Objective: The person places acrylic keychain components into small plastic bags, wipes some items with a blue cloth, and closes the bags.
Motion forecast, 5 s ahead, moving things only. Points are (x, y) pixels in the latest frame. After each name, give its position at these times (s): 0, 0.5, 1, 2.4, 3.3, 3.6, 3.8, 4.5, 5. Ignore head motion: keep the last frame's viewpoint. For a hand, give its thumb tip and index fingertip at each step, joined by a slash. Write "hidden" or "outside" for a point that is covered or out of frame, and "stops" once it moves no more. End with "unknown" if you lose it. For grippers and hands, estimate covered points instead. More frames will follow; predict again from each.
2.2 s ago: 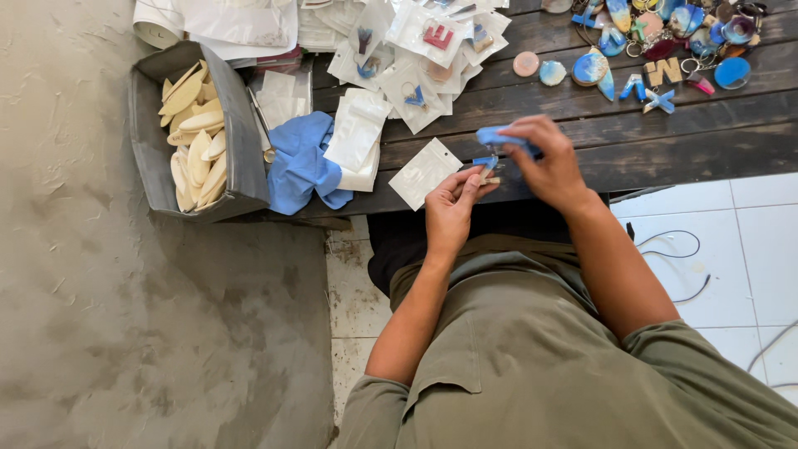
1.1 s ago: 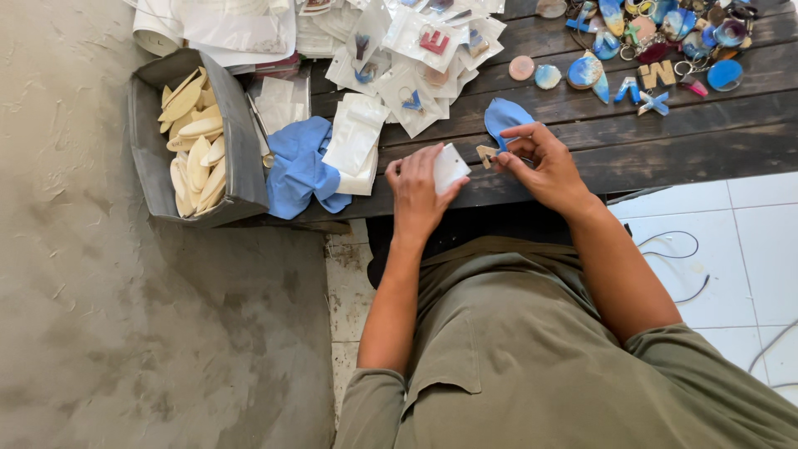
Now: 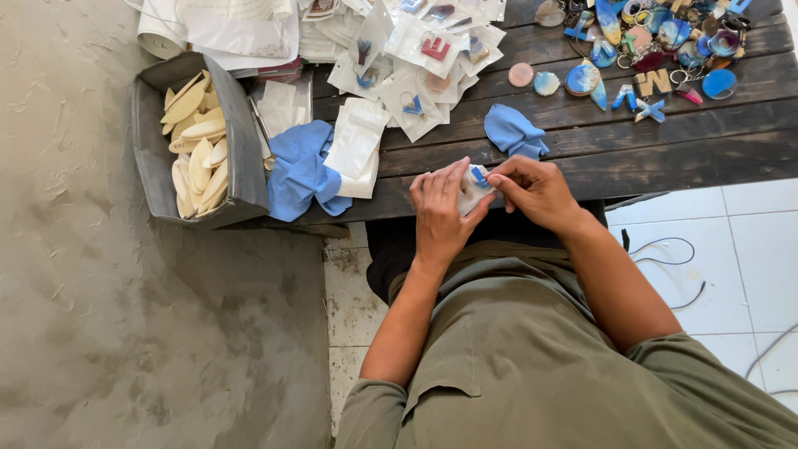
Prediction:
blue and wood letter keychain: (476, 178) (458, 194) (459, 197) (487, 209) (481, 208) (473, 210) stops
left hand: (493, 195)/(467, 159) (485, 198)/(459, 161) (484, 197)/(459, 162) (469, 189)/(460, 184) (464, 188)/(458, 188) (460, 189)/(454, 190) (462, 191)/(459, 193) (463, 188)/(460, 189) (460, 189)/(453, 187)
right hand: (495, 178)/(488, 174) (495, 174)/(486, 167) (473, 198)/(463, 155) (484, 180)/(489, 184) (479, 183)/(481, 183) (482, 183)/(483, 183) (478, 189)/(481, 186) (476, 191)/(477, 188) (481, 185)/(483, 185)

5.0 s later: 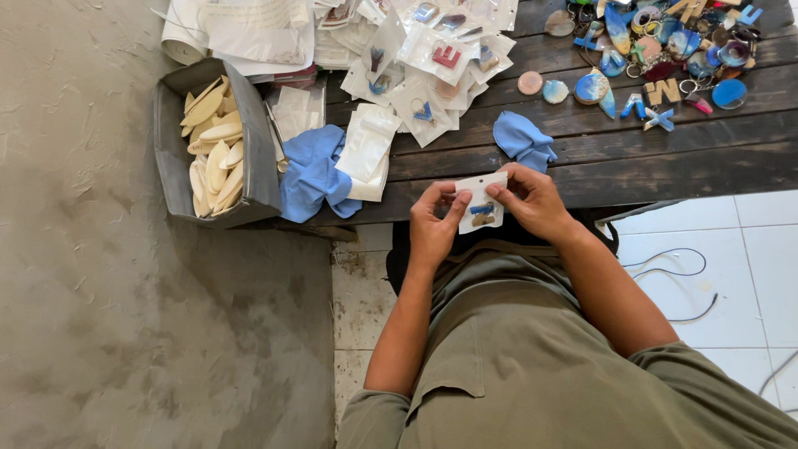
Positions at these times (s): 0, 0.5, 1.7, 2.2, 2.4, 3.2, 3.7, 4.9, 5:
blue and wood letter keychain: (483, 213) (482, 217) (480, 199) (449, 194) (457, 233) (465, 251) (471, 250) (444, 192) (436, 159)
small white plastic bag: (480, 203) (482, 206) (485, 186) (451, 181) (455, 218) (457, 239) (463, 237) (433, 183) (427, 153)
left hand: (469, 193)/(463, 190) (472, 196)/(466, 199) (486, 172)/(481, 169) (441, 154)/(441, 154) (437, 190)/(439, 190) (440, 217)/(442, 223) (442, 219)/(445, 226) (409, 177)/(409, 186) (394, 153)/(401, 160)
right hand: (490, 189)/(492, 190) (488, 196)/(489, 194) (494, 171)/(493, 163) (493, 162)/(491, 141) (476, 199)/(473, 193) (462, 213)/(466, 216) (470, 208)/(469, 211) (494, 186)/(493, 193) (497, 185)/(495, 193)

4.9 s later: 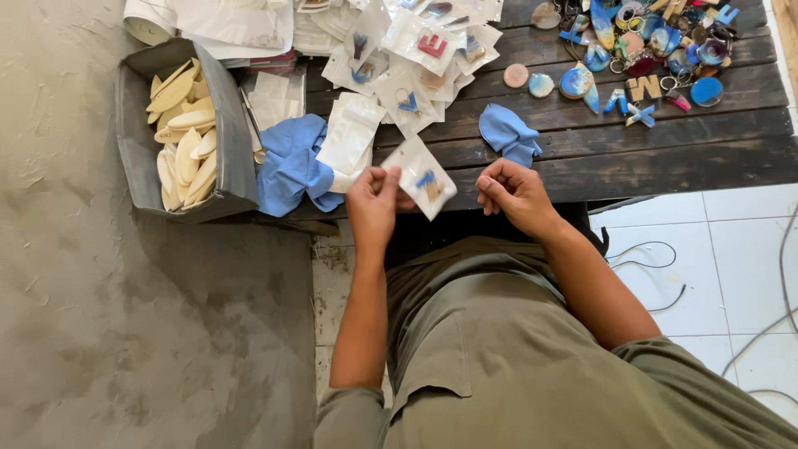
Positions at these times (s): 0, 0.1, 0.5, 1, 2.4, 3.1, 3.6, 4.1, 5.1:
blue and wood letter keychain: (430, 185) (422, 151) (404, 48) hidden hidden hidden hidden hidden hidden
small white plastic bag: (420, 176) (414, 144) (392, 41) (410, 14) stops
small white plastic bag: (350, 132) (350, 132) (350, 132) (350, 132) (452, 195) (458, 178) (463, 177) (452, 193) (483, 193)
left hand: (394, 169)/(394, 179) (379, 144)/(386, 151) (363, 51)/(368, 59) (387, 129)/(355, 104) (470, 215)/(451, 197) (454, 209)/(452, 215) (448, 206)/(453, 210) (465, 205)/(455, 220) (480, 209)/(470, 162)
right hand: (481, 180)/(480, 187) (484, 178)/(482, 186) (485, 177)/(487, 184) (503, 166)/(498, 171) (476, 194)/(476, 199) (460, 213)/(460, 212) (456, 213)/(459, 213) (467, 219)/(473, 212) (488, 187)/(480, 182)

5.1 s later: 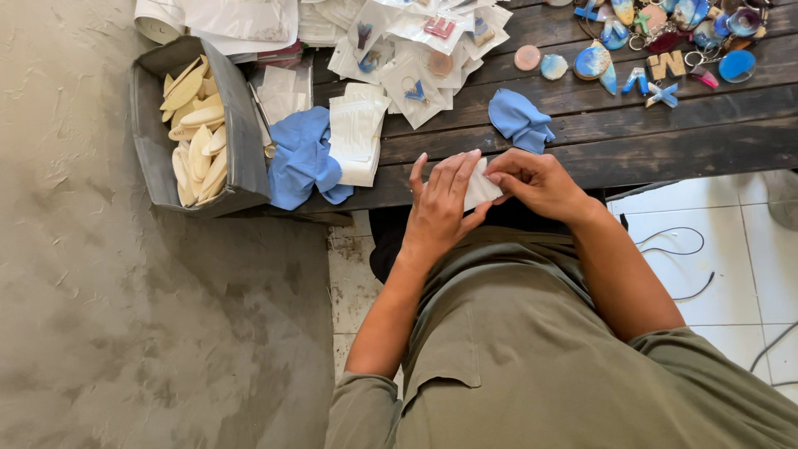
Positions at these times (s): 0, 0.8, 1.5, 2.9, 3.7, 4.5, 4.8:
small white plastic bag: (480, 186) (466, 187) (466, 188) (468, 138) (472, 66) stops
left hand: (488, 199)/(476, 152) (478, 196)/(471, 155) (477, 196)/(470, 162) (477, 163)/(466, 127) (481, 119)/(467, 87) stops
right hand: (496, 176)/(489, 171) (480, 187)/(475, 194) (480, 184)/(475, 195) (499, 146)/(493, 144) (626, 22)/(628, 17) outside outside

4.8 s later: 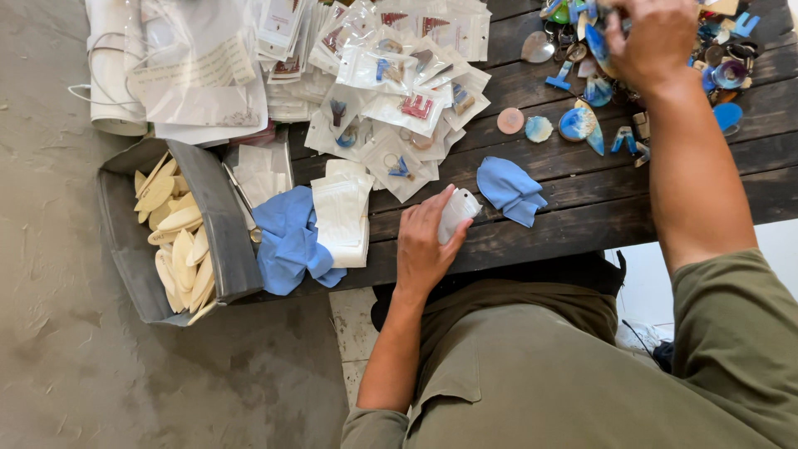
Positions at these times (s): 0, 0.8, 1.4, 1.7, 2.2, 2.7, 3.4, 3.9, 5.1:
small blue cloth: (510, 190) (510, 190) (511, 199) (509, 194) (492, 184) (497, 189) (499, 199) (502, 201) (494, 204)
small white plastic bag: (456, 213) (466, 204) (432, 216) stops
blue letter A keychain: hidden (489, 181) (484, 192) (469, 183) (481, 200) (484, 200) (482, 206) (484, 210) (474, 209)
left hand: (469, 220)/(451, 188) (480, 210)/(462, 173) (475, 193)/(478, 181) (462, 194)/(461, 179) (481, 205)/(479, 190) (484, 207)/(481, 191) (479, 207)/(476, 196) (485, 215)/(485, 197) (472, 215)/(475, 197)
right hand: (609, 15)/(615, 3) (507, 178)/(500, 167) (497, 175)/(485, 157) (513, 190)/(511, 175) (488, 188)/(488, 181) (498, 181)/(497, 193) (482, 198)/(491, 202) (488, 199)/(502, 207) (482, 203)/(491, 211)

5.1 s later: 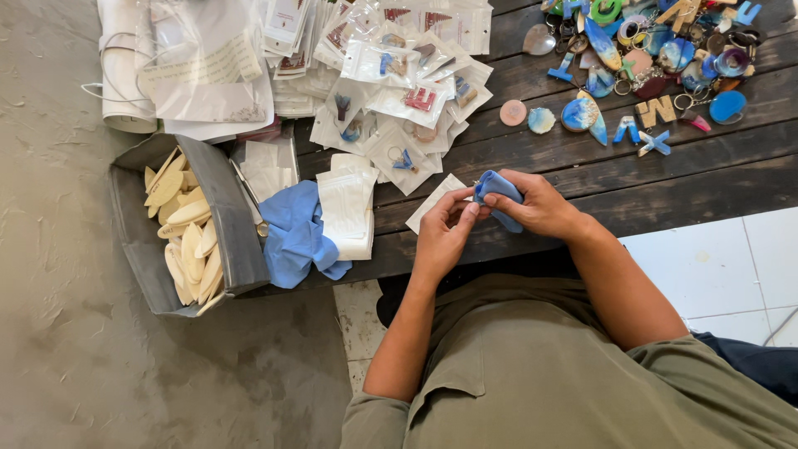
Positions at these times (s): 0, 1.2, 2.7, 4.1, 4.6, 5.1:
small blue cloth: (497, 196) (504, 201) (507, 210) (511, 214) (511, 214) (511, 207)
left hand: (476, 205)/(479, 187) (475, 215)/(477, 192) (464, 216)/(469, 200) stops
right hand: (486, 193)/(495, 201) (492, 196)/(493, 197) (492, 205)/(498, 212) (498, 210)/(502, 216) (498, 210)/(503, 215) (500, 206)/(497, 187)

